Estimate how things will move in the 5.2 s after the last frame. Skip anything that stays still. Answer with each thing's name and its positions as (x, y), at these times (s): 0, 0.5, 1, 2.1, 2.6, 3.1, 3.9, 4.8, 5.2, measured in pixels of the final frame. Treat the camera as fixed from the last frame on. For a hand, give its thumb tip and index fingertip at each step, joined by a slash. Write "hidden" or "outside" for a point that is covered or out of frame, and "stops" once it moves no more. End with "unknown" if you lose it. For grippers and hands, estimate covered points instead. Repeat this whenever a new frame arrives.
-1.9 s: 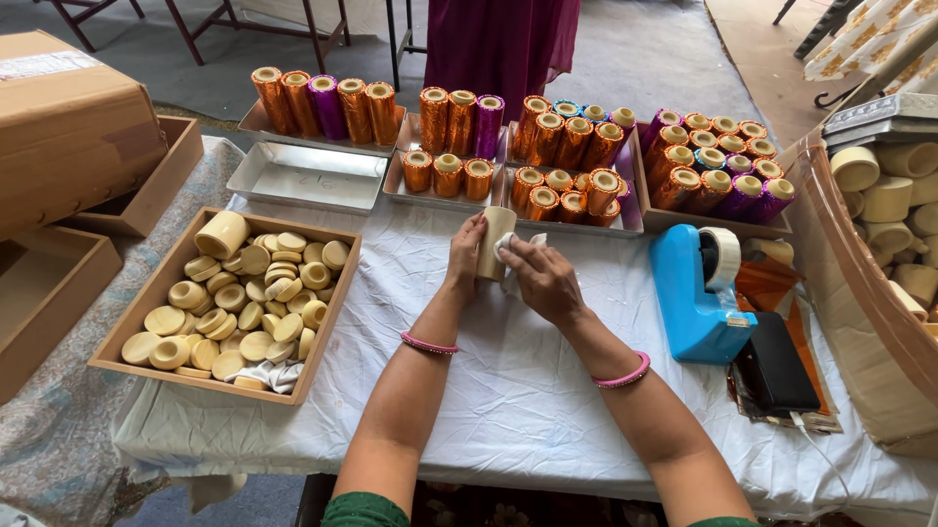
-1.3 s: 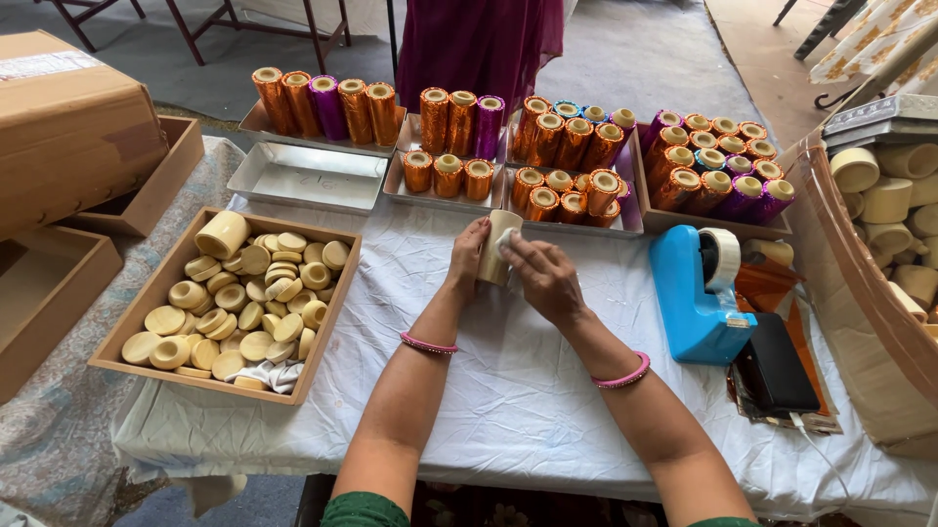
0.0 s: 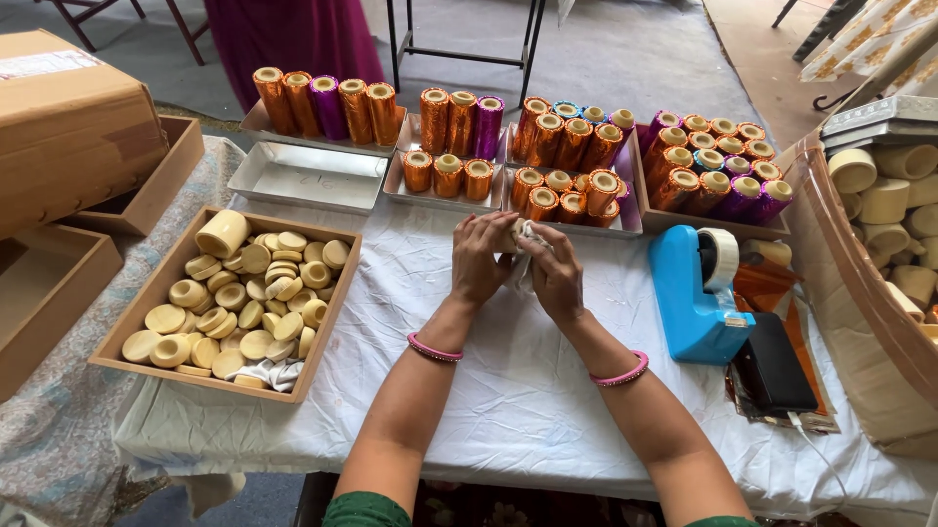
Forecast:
small white wiping cloth: (525, 252) (529, 234) (522, 235) (528, 248) (524, 251) (519, 268) (527, 249) (516, 273) (527, 251)

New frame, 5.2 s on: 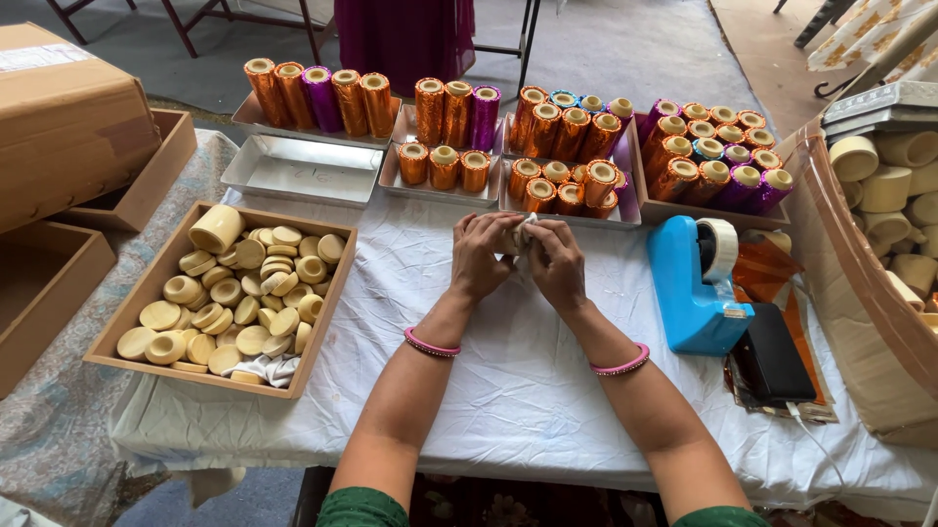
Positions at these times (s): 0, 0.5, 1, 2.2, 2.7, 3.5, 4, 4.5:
small white wiping cloth: (525, 243) (527, 233) (526, 233) (516, 261) (513, 263) (525, 236) (523, 248) (513, 251)
right hand: (532, 237)/(528, 225) (533, 238)/(530, 226) (530, 241)/(526, 230) (530, 242)/(524, 233) (527, 246)/(521, 234) (531, 236)/(528, 221) (532, 244)/(526, 230) (518, 250)/(513, 239)

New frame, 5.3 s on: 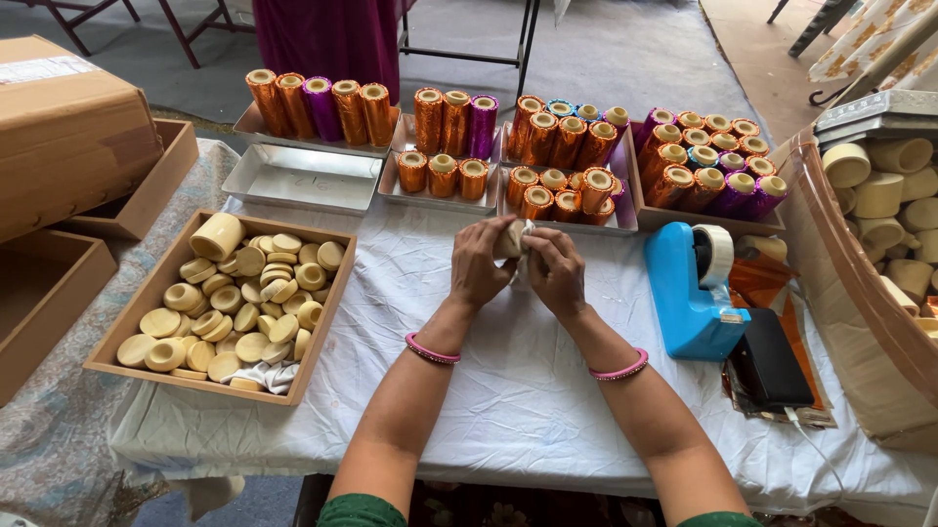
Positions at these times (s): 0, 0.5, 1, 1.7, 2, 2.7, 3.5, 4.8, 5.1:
small white wiping cloth: (523, 246) (507, 249) (505, 248) (514, 255) (506, 250) (514, 248) (501, 252) (516, 258) (503, 249)
right hand: (533, 243)/(528, 234) (519, 257)/(513, 249) (511, 264)/(503, 259) (522, 253)/(517, 246) (513, 265)/(505, 258) (523, 253)/(520, 244) (508, 270)/(500, 266) (524, 252)/(519, 238) (511, 265)/(501, 256)

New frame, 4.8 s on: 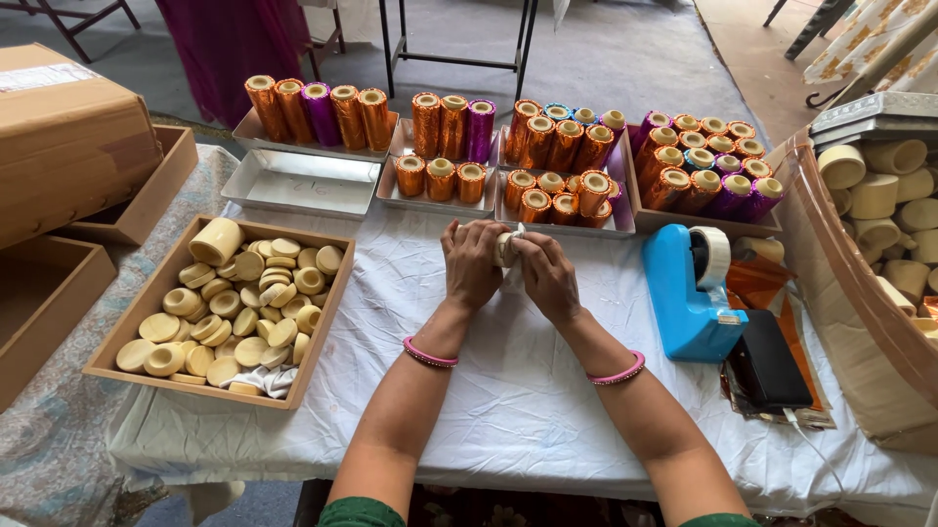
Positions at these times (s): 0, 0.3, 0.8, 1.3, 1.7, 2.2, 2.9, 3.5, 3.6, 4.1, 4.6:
small white wiping cloth: (514, 259) (501, 250) (496, 255) (502, 248) (503, 251) (505, 255) (516, 247) (508, 254) (502, 249) (513, 244) (502, 246)
right hand: (522, 253)/(517, 240) (510, 266)/(499, 257) (504, 272)/(493, 265) (507, 267)/(500, 260) (510, 265)/(504, 257) (511, 262)/(499, 250) (528, 247)/(520, 231) (514, 256)/(507, 245) (504, 264)/(495, 255) (525, 252)/(517, 234) (515, 257)/(508, 243)

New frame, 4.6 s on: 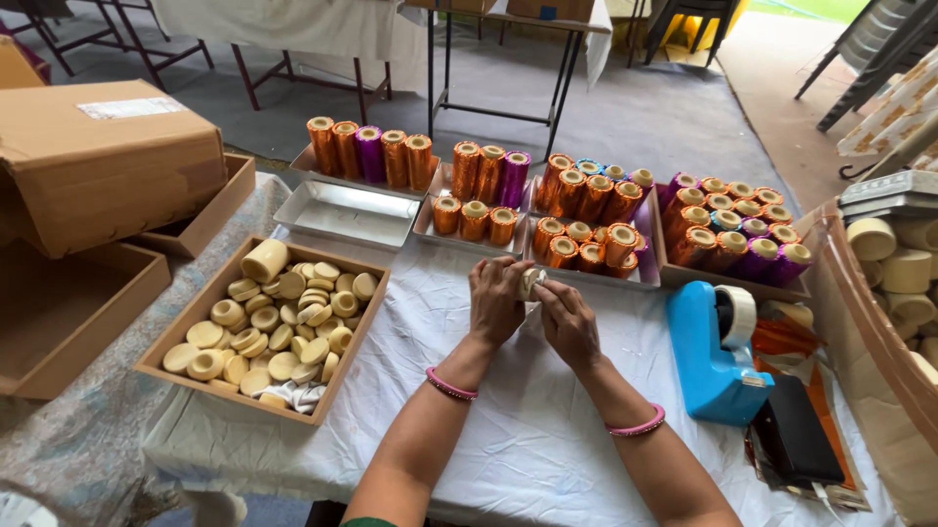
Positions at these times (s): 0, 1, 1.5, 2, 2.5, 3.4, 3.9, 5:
plain wooden cylinder: (529, 283) (530, 274) (537, 287) (524, 274) (536, 272) (520, 267) (520, 268) (503, 272)
small white wiping cloth: (533, 288) (534, 284) (542, 287) (533, 289) (544, 306) (530, 314) (532, 321) (533, 305)
left hand: (523, 290)/(529, 261) (524, 285)/(522, 250) (532, 294)/(537, 263) (527, 284)/(515, 250) (535, 286)/(523, 253) (506, 260)/(497, 243) (506, 259)/(500, 251) (506, 257)/(483, 255)
right hand: (545, 300)/(540, 286) (541, 295)/(537, 274) (547, 304)/(538, 284) (538, 308)/(529, 294) (560, 292)/(558, 266) (548, 289)/(552, 266) (548, 293)/(548, 268) (533, 295)/(534, 268)

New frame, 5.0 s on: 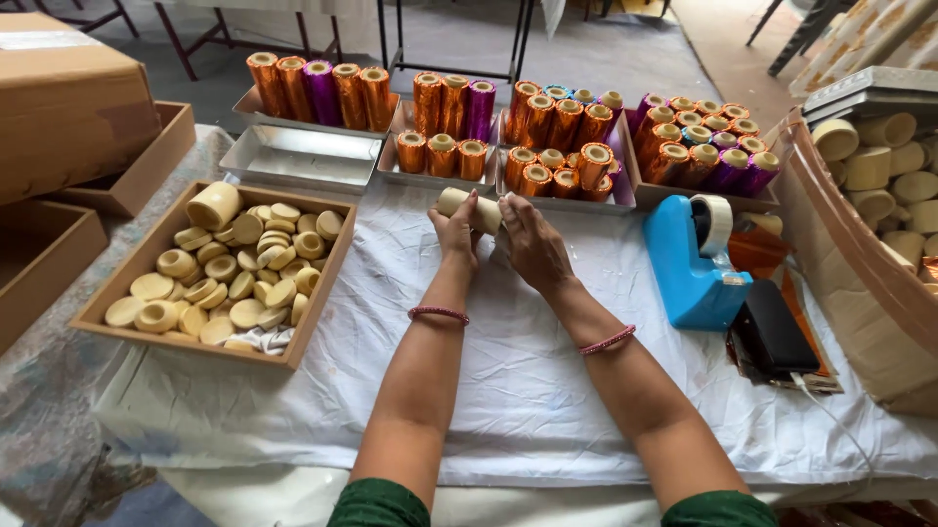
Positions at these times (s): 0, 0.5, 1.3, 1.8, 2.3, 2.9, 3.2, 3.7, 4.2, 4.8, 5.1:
left hand: (472, 193)/(448, 196) (461, 195)/(446, 191) (461, 185)/(461, 195) (476, 193)/(456, 197) (470, 190)/(455, 193) (470, 192)/(469, 191) (467, 197)/(466, 191) (465, 195)/(465, 188) (466, 190)/(461, 187) (475, 195)/(458, 187) (485, 197)/(468, 184)
right hand: (505, 225)/(504, 195) (511, 223)/(503, 197) (506, 229)/(500, 219) (500, 226)/(488, 206) (508, 222)/(509, 200) (516, 229)/(506, 205) (513, 226)/(510, 215) (509, 228)/(508, 211) (503, 233)/(506, 208) (510, 223)/(513, 205) (507, 221)/(509, 201)

